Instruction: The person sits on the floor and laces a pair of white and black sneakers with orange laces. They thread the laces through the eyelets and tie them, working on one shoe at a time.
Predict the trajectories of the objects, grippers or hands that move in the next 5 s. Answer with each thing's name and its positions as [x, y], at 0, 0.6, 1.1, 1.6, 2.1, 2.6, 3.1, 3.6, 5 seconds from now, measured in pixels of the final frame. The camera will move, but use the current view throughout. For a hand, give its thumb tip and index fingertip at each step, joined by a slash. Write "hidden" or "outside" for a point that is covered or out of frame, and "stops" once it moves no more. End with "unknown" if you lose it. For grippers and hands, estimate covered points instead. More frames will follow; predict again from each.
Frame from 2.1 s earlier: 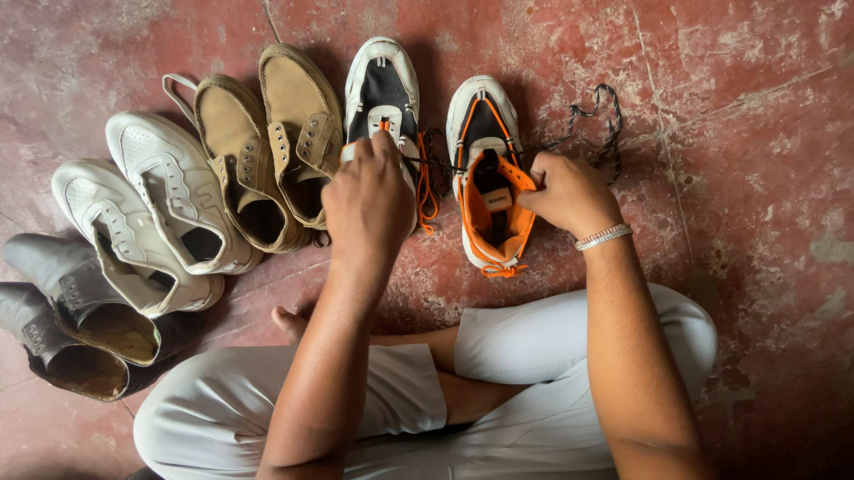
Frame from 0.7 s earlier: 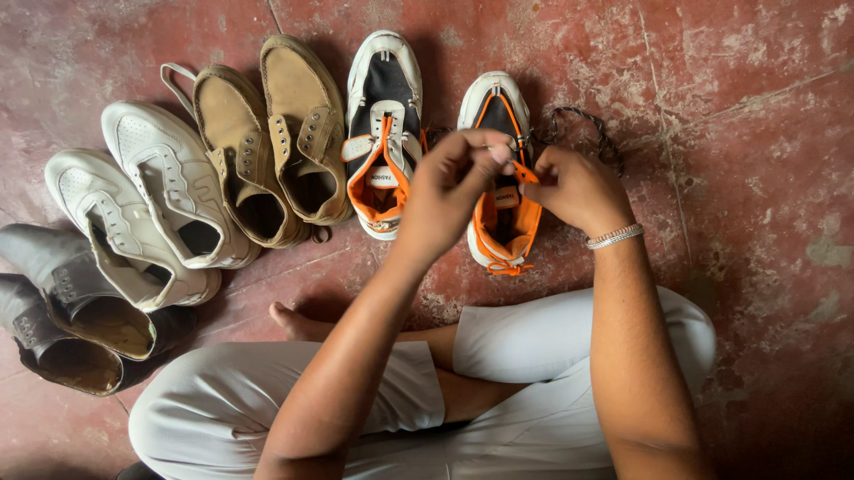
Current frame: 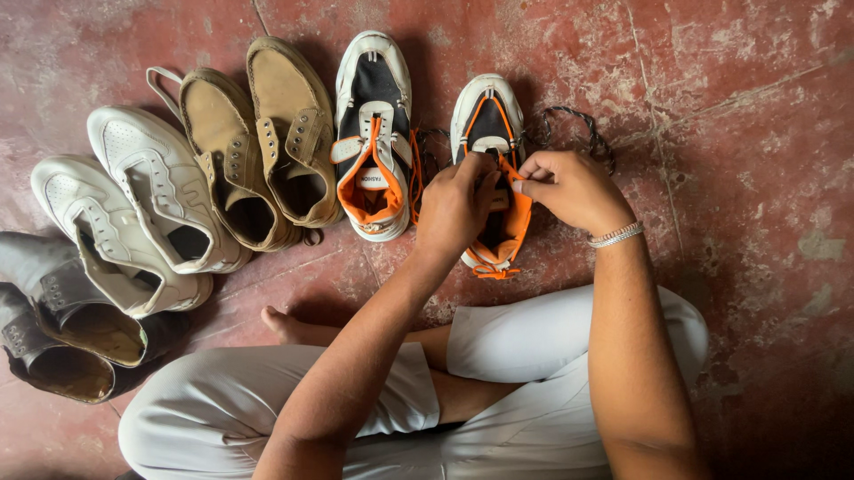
black speckled shoelace: [530, 139] [529, 139] [527, 141] [530, 142] [526, 146] [526, 145] [524, 157] [567, 153] [564, 160]
left hand: [495, 178]/[485, 168] [490, 179]/[484, 173] [489, 182]/[487, 176] [484, 189]/[487, 180] [503, 197]/[487, 174] [509, 200]/[494, 185] [505, 200]/[491, 190] [520, 204]/[486, 177] [529, 198]/[499, 199]
right hand: [518, 187]/[522, 182] [516, 190]/[521, 182] [514, 184]/[513, 174] [510, 179]/[510, 167] [515, 176]/[518, 167] [508, 177]/[506, 167] [555, 139]/[559, 137] [738, 85]/[729, 92] [721, 80]/[717, 80]

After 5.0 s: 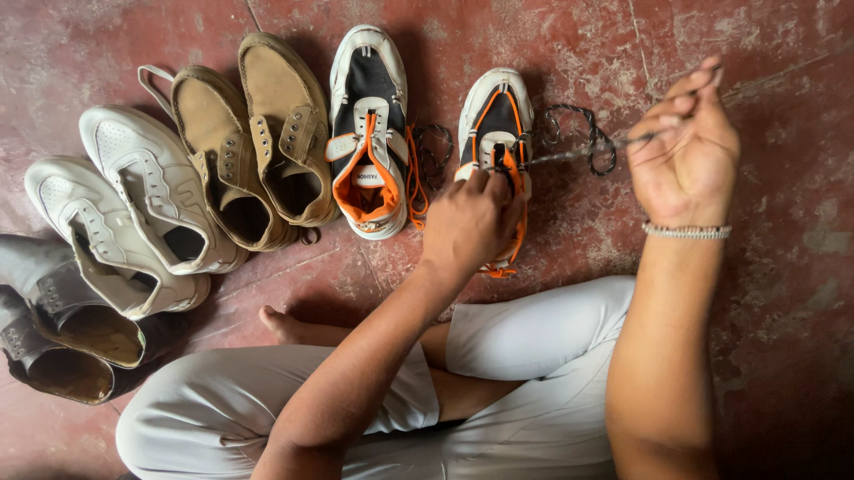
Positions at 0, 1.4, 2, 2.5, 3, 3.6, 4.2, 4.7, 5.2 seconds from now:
black speckled shoelace: [560, 156] [572, 164] [574, 167] [542, 160] [535, 146] [535, 144] [532, 146] [537, 145] [478, 186]
left hand: [524, 195]/[494, 197] [497, 209]/[466, 175] [482, 196]/[469, 184] [475, 191]/[473, 185] [473, 194]/[470, 182] [474, 196]/[473, 183] [477, 191]/[472, 181] [468, 173]/[444, 163] [321, 205]/[304, 203]
right hand: [720, 72]/[715, 72] [772, 117]/[771, 107] [799, 120]/[808, 112] [568, 158]/[554, 138] [490, 188]/[491, 184] [487, 187]/[491, 187] [492, 195]/[502, 185] [497, 222]/[535, 198] [522, 210]/[540, 218]

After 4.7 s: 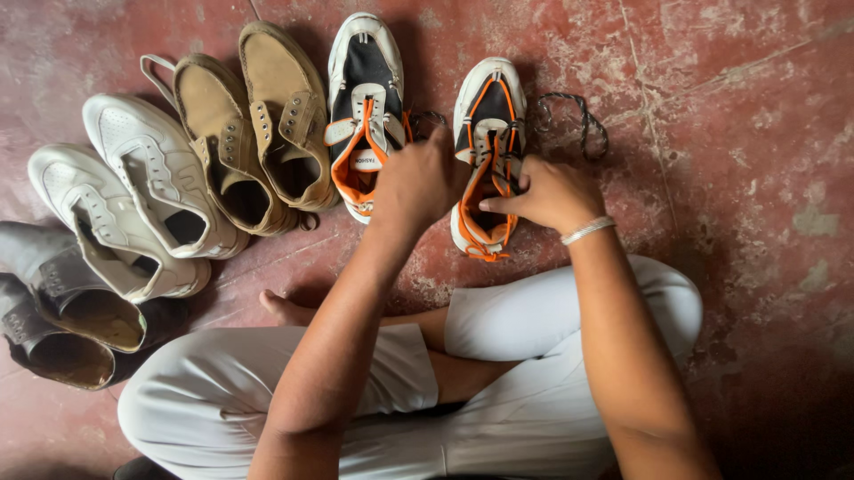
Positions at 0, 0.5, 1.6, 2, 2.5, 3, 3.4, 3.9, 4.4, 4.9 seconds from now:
white and black sneaker with orange trim: [488, 157] [497, 151] [485, 182] stops
black speckled shoelace: [527, 131] [470, 165] [526, 116] [528, 133] [551, 142] [599, 121] [496, 147] [467, 170] [443, 181] [373, 181]
left hand: [462, 158]/[440, 150] [323, 182]/[306, 182] [454, 210]/[447, 184] [484, 217]/[458, 193] [471, 209]/[453, 194] [470, 208]/[449, 193] [473, 197]/[461, 161] [462, 221]/[495, 185] [360, 153]/[363, 138] [92, 179]/[96, 129]
right hand: [492, 209]/[528, 186] [516, 198]/[534, 206] [565, 152]/[559, 110] [543, 145]/[542, 121] [616, 154]/[615, 155] outside [634, 107]/[581, 100] [569, 113]/[448, 153] [523, 137]/[523, 130] [506, 186]/[514, 182]

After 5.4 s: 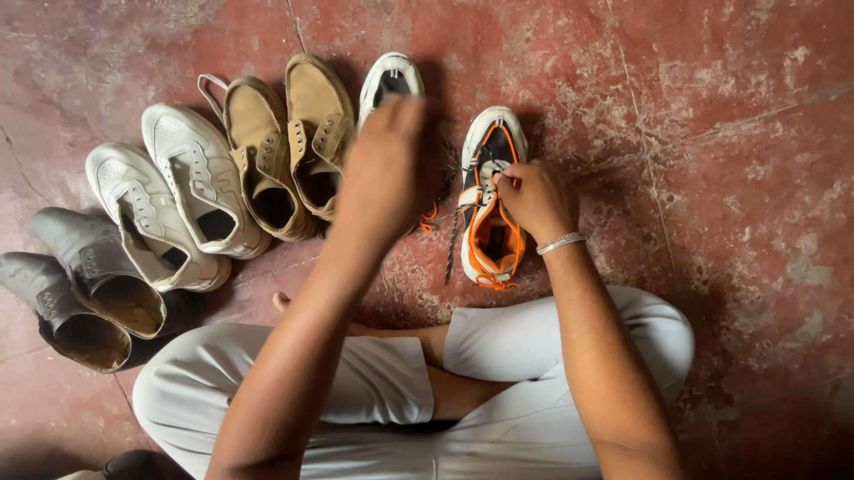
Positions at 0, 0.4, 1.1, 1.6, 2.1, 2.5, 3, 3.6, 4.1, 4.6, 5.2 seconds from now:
black speckled shoelace: [451, 173] [478, 160] [482, 162] [481, 163] stops
left hand: [437, 135]/[429, 123] [469, 185]/[475, 177] [478, 182]/[476, 177] [474, 190]/[475, 184] [471, 192]/[477, 182] [468, 190]/[481, 173] [471, 189]/[484, 175] [473, 189]/[480, 178] [489, 183]/[479, 180] [479, 182]/[474, 184] [465, 189]/[463, 184]
right hand: [496, 176]/[507, 177] [495, 194]/[495, 185] [495, 186]/[490, 183] [496, 191]/[494, 183] [501, 193]/[494, 186] [505, 186]/[495, 176] [499, 187]/[494, 179] [497, 193]/[499, 180] [502, 190]/[492, 180] [494, 189]/[501, 178] [497, 188]/[500, 182]

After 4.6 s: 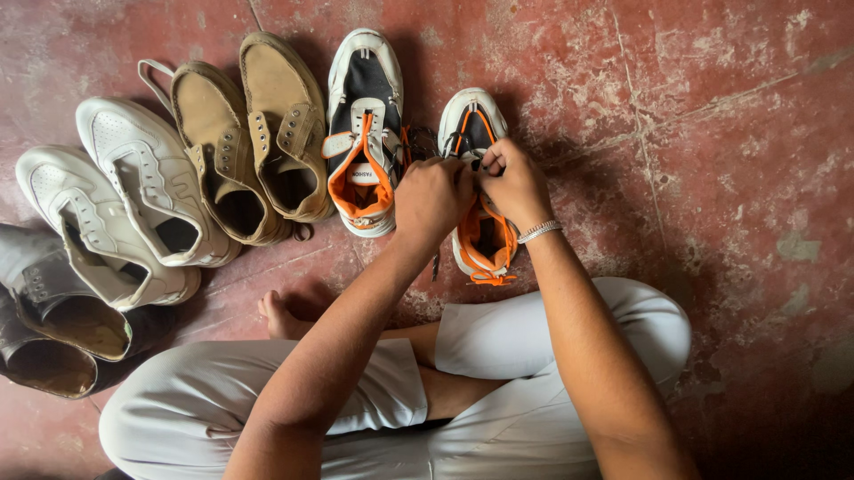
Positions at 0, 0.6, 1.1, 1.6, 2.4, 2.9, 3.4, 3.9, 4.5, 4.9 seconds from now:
left hand: [465, 171]/[459, 172] [450, 179]/[447, 174] [453, 177]/[453, 174] [454, 175]/[461, 159] [455, 180]/[465, 160] [451, 181]/[465, 156] [456, 179]/[462, 170] [460, 180]/[466, 156] [475, 177]/[473, 159] [476, 167]/[478, 155]
right hand: [480, 174]/[488, 162] [485, 175]/[487, 168] [480, 176]/[480, 172] [480, 175]/[477, 173] [490, 180]/[487, 170] [486, 181]/[483, 166] [487, 182]/[478, 166] [482, 176]/[487, 168] [508, 153]/[513, 149] [491, 177]/[506, 174]

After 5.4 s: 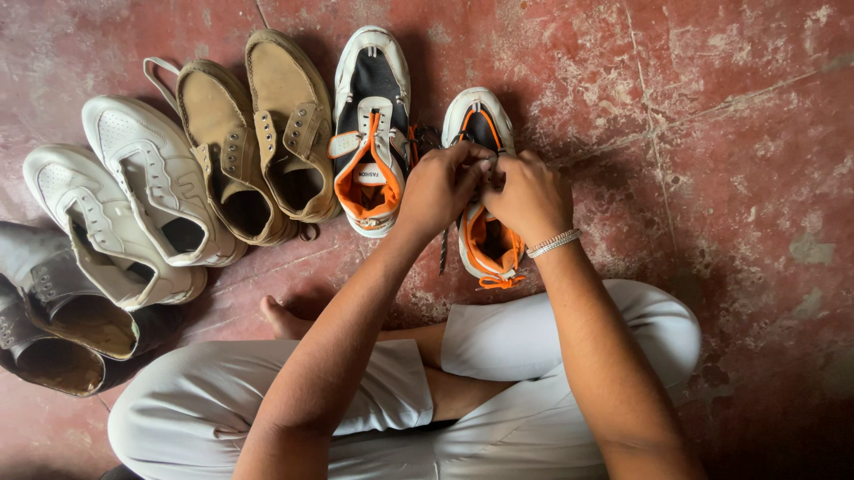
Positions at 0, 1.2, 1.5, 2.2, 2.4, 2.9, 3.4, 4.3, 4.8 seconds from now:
left hand: [486, 165]/[485, 156] [482, 153]/[482, 143] [488, 175]/[486, 163] [482, 185]/[478, 181] [480, 186]/[478, 181] [474, 190]/[478, 177] [478, 180]/[478, 171] [475, 185]/[477, 171] [474, 178]/[476, 164]
right hand: [487, 189]/[500, 173] [493, 179]/[510, 182] [503, 174]/[506, 178] [504, 172]/[506, 169] [504, 173]/[506, 169] [502, 185]/[500, 174] [495, 189]/[498, 176] [498, 186]/[500, 177] [502, 183]/[506, 176]

